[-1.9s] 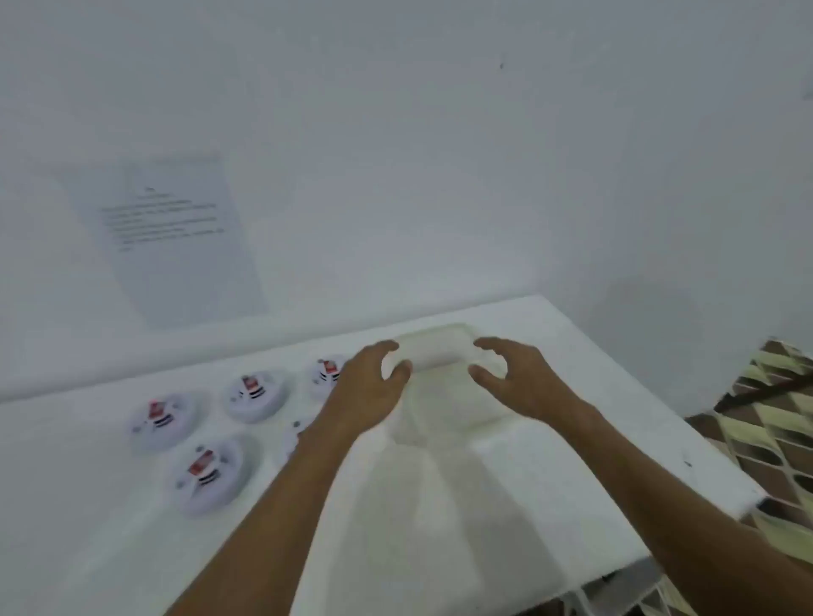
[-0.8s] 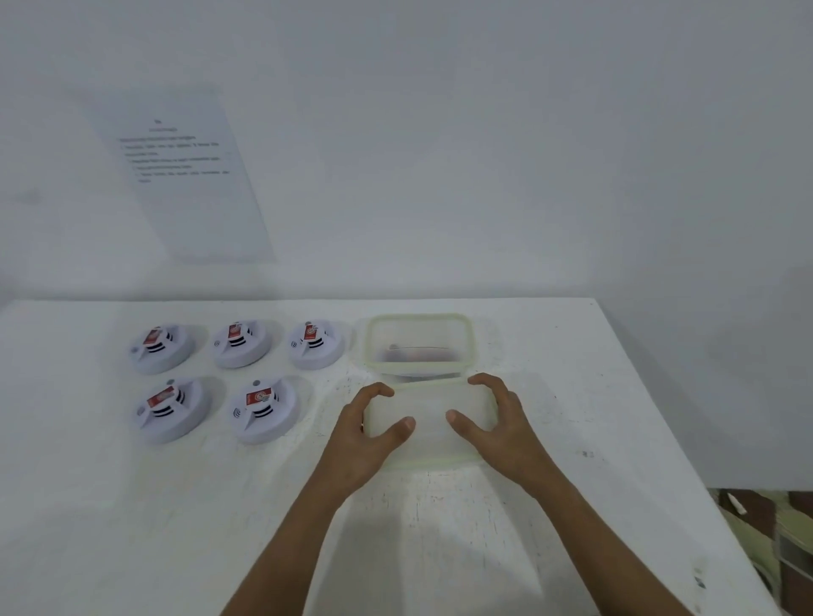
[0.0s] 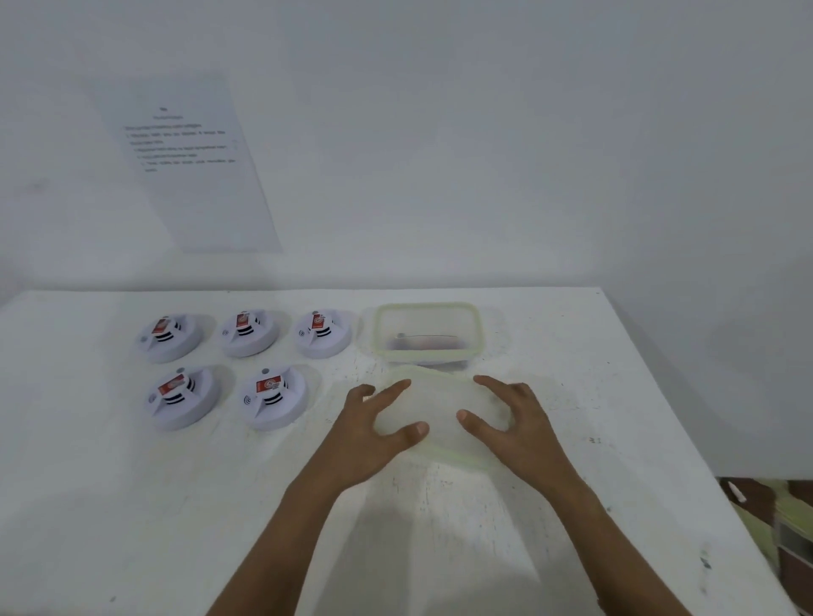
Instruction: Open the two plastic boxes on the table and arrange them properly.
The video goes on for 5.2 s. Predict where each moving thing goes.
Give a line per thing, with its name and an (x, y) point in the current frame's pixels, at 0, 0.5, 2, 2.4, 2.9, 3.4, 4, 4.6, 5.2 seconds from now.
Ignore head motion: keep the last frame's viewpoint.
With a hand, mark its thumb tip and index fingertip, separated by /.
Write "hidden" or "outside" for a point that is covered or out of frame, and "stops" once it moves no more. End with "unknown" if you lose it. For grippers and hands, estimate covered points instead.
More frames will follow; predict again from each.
clear lid with green rim: (438, 415) (431, 432) (436, 400) (431, 395) (447, 516) (435, 497) (440, 505) stops
clear plastic box: (438, 428) (431, 447) (436, 415) (434, 405) stops
left hand: (426, 422)/(404, 377) (419, 415)/(395, 380) (411, 394)/(388, 380) (417, 391)/(378, 363) (434, 557)/(383, 476) (418, 515)/(378, 471) (405, 316)/(387, 297) (414, 310)/(395, 299) (435, 342)/(406, 294)
right hand: (460, 411)/(475, 374) (435, 419)/(440, 383) (471, 392)/(495, 362) (471, 384)/(483, 353) (488, 532)/(504, 461) (468, 506)/(485, 457) (459, 325)/(474, 294) (440, 315)/(458, 295) (442, 314)/(460, 292)

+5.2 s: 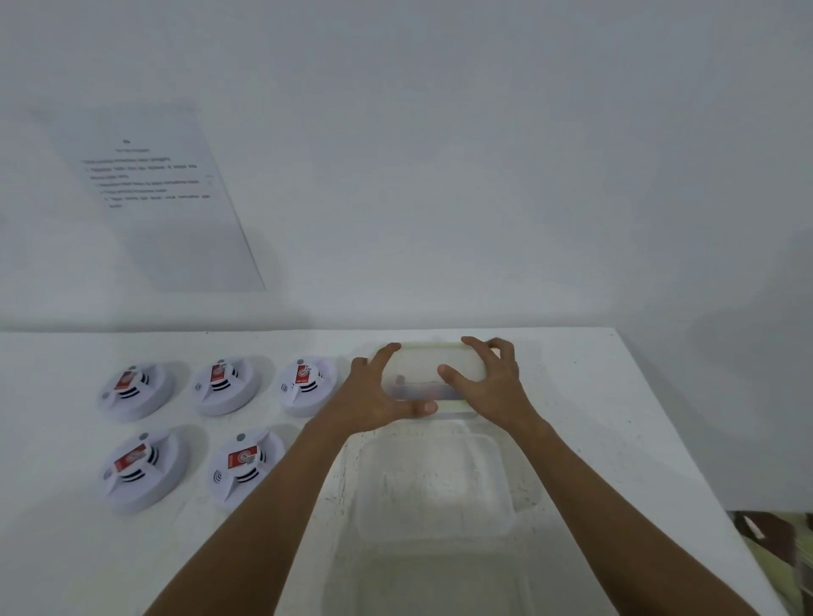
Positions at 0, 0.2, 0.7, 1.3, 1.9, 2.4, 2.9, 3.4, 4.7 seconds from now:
clear lid with green rim: (429, 370) (430, 364) (429, 362) (425, 367) (424, 372) (430, 367) (434, 360) outside outside
left hand: (434, 406)/(401, 344) (422, 386)/(394, 329) (427, 344)/(415, 342) (423, 354)/(409, 345) (419, 341)/(406, 319) (410, 351)/(373, 340) (415, 359)/(379, 322) outside/(378, 602) (421, 513)/(351, 444)
right hand: (442, 369)/(462, 340) (448, 367)/(463, 341) (433, 343)/(442, 323) (427, 350)/(432, 330) (429, 344)/(427, 329) (459, 361)/(473, 338) (461, 359)/(484, 321) outside/(515, 577) (463, 512)/(504, 445)

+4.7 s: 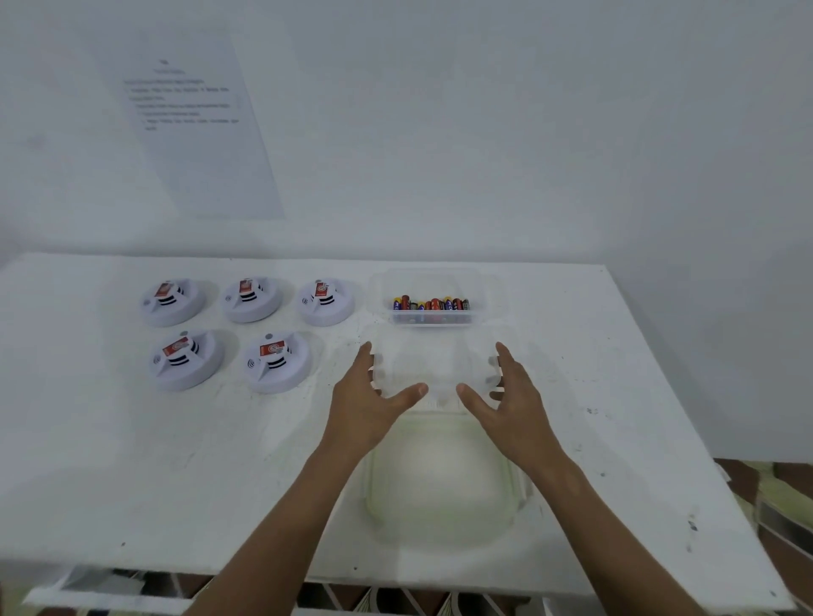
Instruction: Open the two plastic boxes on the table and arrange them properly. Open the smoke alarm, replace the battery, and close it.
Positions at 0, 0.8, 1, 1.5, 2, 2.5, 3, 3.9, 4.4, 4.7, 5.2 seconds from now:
clear plastic box: (436, 371) (435, 357) (410, 347) stops
white round smoke alarm: (277, 361) (277, 361) (277, 361) (279, 359) (290, 362) (299, 351) (307, 352) (315, 359) (309, 364) (322, 362) (371, 346)
white smoke alarm mounting plate: hidden hidden hidden hidden hidden (265, 342) (281, 343) (290, 349) (276, 350) (263, 341) (269, 390)
left hand: (426, 383)/(367, 336) (425, 365)/(373, 329) (391, 346)/(351, 311) (260, 373)/(246, 327) (262, 389)/(264, 340) (255, 357)/(264, 306) (272, 372)/(281, 316) (278, 382)/(290, 321) (271, 386)/(278, 330) (260, 380)/(269, 334) (272, 423)/(261, 394)
right hand: (459, 385)/(497, 340) (456, 370)/(498, 327) (434, 353)/(473, 302) (281, 375)/(286, 335) (266, 398)/(287, 331) (277, 395)/(282, 314) (291, 406)/(290, 313) (300, 409)/(297, 322) (295, 407)/(291, 325) (303, 406)/(291, 322) (354, 402)/(345, 312)

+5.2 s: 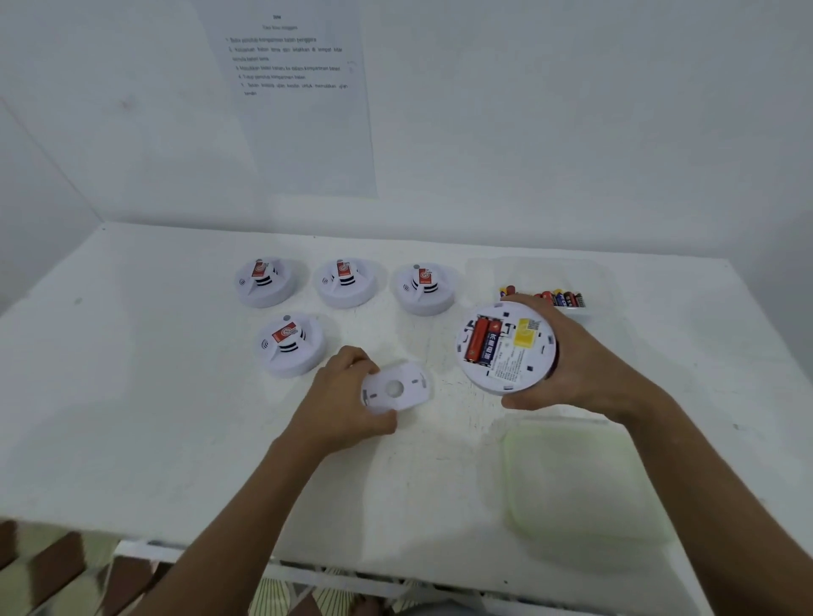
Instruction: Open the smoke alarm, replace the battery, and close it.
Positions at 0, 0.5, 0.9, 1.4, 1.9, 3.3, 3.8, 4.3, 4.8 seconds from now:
white round smoke alarm: (506, 347) (531, 354) (576, 353) (598, 341) (620, 342) (644, 347) (623, 331) (609, 321) (636, 330)
white smoke alarm mounting plate: (395, 387) (420, 385) stops
red AA battery: (476, 339) (500, 348) (540, 351) (564, 329) (524, 339) hidden (511, 365) stops
blue and red AA battery: (490, 343) (519, 349) (571, 347) (595, 328) (617, 327) (676, 337) (645, 316) (611, 291) (554, 336)
left hand: (399, 421)/(378, 388) (498, 369)/(509, 335) (540, 365)/(549, 334) (569, 346)/(567, 323) (527, 319)/(528, 319) (637, 360)/(636, 320) (606, 309)/(602, 294) (587, 304)/(589, 290) (540, 334)/(532, 325)
right hand: (506, 411)/(497, 313) (533, 416)/(516, 313) (582, 410)/(558, 317) (595, 396)/(585, 305) (615, 393)/(609, 310) (650, 405)/(626, 309) (624, 385)/(607, 294) (607, 371)/(593, 287) (637, 383)/(624, 297)

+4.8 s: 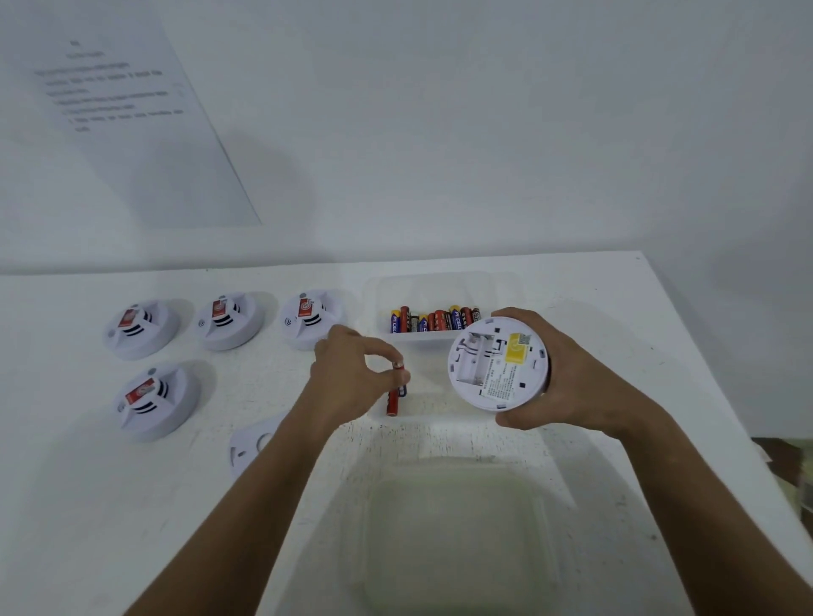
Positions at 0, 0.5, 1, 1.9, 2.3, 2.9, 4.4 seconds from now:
white round smoke alarm: (498, 363) (501, 367) (514, 357) (518, 351) (511, 363) (515, 359) (551, 362)
blue and red AA battery: (401, 381) (403, 399) stops
orange-red AA battery: hidden hidden hidden (471, 283) (486, 332) (497, 355) (535, 355)
left hand: (413, 369)/(404, 360) (409, 376)/(408, 365) (423, 300)/(419, 278) (470, 276)/(470, 269) (486, 324)/(488, 308) (493, 415)/(507, 323) (470, 296)/(465, 286)
right hand: (500, 426)/(485, 325) (503, 428)/(487, 328) (515, 419)/(500, 321) (514, 409)/(508, 315) (510, 422)/(496, 319) (519, 416)/(496, 318) (553, 421)/(537, 324)

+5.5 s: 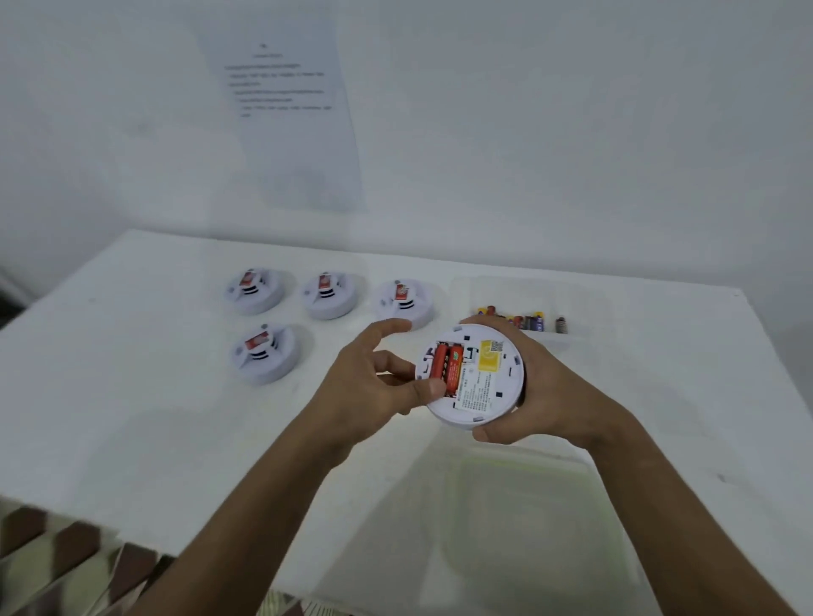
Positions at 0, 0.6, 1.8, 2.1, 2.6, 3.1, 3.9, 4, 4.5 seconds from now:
white round smoke alarm: (470, 373) (465, 374) (358, 361) (353, 352) (345, 356) (353, 346) (339, 363) (338, 364) (332, 364)
white smoke alarm mounting plate: hidden (356, 405) (350, 355) (348, 346) (345, 350) hidden hidden hidden hidden
left hand: (444, 382)/(415, 323) (364, 431)/(344, 376) (346, 383)/(365, 321) (323, 376)/(354, 316) (316, 354)/(333, 292) (320, 389)/(342, 308) (306, 395)/(331, 328) (304, 396)/(330, 330) (301, 396)/(323, 330)
right hand: (479, 436)/(456, 337) (478, 442)/(445, 341) (356, 415)/(354, 323) (351, 405)/(352, 316) (340, 408)/(359, 313) (336, 398)/(360, 309) (335, 412)/(360, 322) (332, 415)/(358, 326) (327, 413)/(354, 324)

